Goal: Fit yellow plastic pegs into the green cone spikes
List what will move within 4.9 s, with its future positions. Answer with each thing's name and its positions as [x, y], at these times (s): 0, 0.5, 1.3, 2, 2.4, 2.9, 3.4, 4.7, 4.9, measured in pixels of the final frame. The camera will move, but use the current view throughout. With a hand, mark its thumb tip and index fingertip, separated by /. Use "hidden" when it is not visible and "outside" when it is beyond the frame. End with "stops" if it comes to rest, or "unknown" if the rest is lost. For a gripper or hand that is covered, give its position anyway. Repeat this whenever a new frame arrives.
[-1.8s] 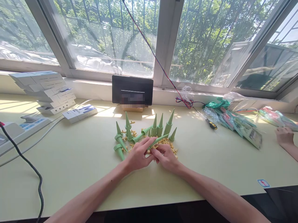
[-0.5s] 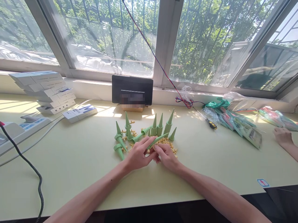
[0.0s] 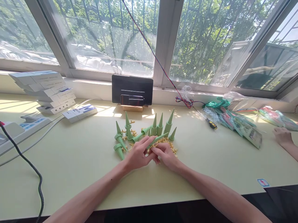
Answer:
left hand: [153, 150]/[158, 138] [154, 150]/[158, 139] [153, 150]/[158, 138] [155, 150]/[158, 139] [153, 150]/[158, 139] [155, 149]/[158, 138] [155, 150]/[158, 139] [150, 151]/[156, 146] [152, 151]/[155, 147]
right hand: [152, 148]/[153, 158] [153, 147]/[154, 159] [152, 148]/[155, 159] [154, 145]/[153, 157] [152, 148]/[156, 160] [154, 145]/[153, 158] [153, 146]/[155, 159] [152, 150]/[158, 153] [152, 150]/[159, 153]

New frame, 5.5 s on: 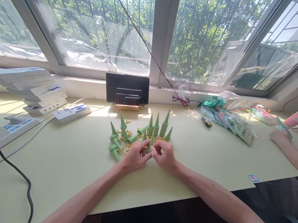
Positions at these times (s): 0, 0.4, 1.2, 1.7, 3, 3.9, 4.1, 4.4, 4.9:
green cone spike: [152, 140] [149, 143] [132, 147] [135, 147] [136, 154] [136, 155] [136, 154] [136, 152] [137, 149]
left hand: [151, 151]/[153, 146] [151, 151]/[151, 140] [137, 150]/[132, 137] [140, 152]/[136, 144] [140, 157]/[141, 162] [141, 157]/[140, 163] [141, 156]/[141, 162] [142, 155]/[144, 152] [149, 166]/[146, 165]
right hand: [153, 148]/[158, 153] [155, 147]/[155, 150] [156, 142]/[156, 142] [155, 142]/[153, 141] [149, 148]/[147, 149] [150, 147]/[148, 149] [150, 147]/[148, 148] [149, 147]/[147, 148] [149, 148]/[147, 150]

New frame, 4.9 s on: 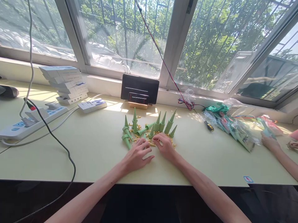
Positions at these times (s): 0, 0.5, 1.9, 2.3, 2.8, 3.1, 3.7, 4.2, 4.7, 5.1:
left hand: [154, 155]/[151, 154] [152, 153]/[148, 153] [153, 141]/[151, 144] [154, 137]/[156, 139] [152, 137]/[155, 139] [151, 136]/[153, 139] [151, 137]/[147, 135] [150, 138]/[146, 136] stops
right hand: [154, 140]/[153, 142] [155, 139]/[154, 141] [158, 135]/[156, 138] [158, 134]/[155, 137] [154, 140]/[151, 139] [154, 139]/[152, 139] [161, 133]/[157, 132] stops

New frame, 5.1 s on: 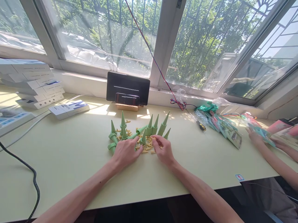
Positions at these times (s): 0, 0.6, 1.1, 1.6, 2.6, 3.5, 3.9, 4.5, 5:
green cone spike: hidden [134, 139] [138, 130] [135, 129] [139, 137] [141, 139] [141, 139] [142, 140] [144, 139]
small yellow plastic peg: [152, 138] [150, 141] [149, 140] [148, 141] [147, 144] stops
left hand: [141, 144]/[137, 145] [140, 138]/[136, 138] [136, 132]/[136, 128] [140, 133]/[140, 128] [143, 138]/[142, 139] [143, 140]/[143, 139] [144, 141]/[143, 141] stops
right hand: [153, 140]/[150, 139] [151, 142]/[148, 140] [150, 143]/[147, 142] [149, 143]/[146, 143] [149, 147]/[148, 145] [147, 147]/[147, 146] [147, 148]/[147, 147] [148, 146]/[147, 148] [148, 145]/[149, 153]

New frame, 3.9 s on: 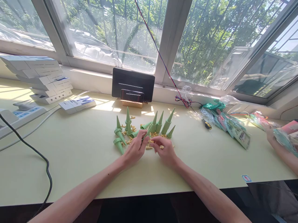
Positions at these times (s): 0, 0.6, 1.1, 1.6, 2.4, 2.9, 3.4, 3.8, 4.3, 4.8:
right hand: [151, 144]/[151, 143] [152, 142]/[151, 144] [152, 141]/[153, 149] [153, 141]/[152, 147] [153, 141]/[156, 151] [151, 144]/[155, 153] [152, 142]/[154, 150] [150, 145]/[151, 148] [151, 144]/[156, 151] [153, 142]/[155, 151]

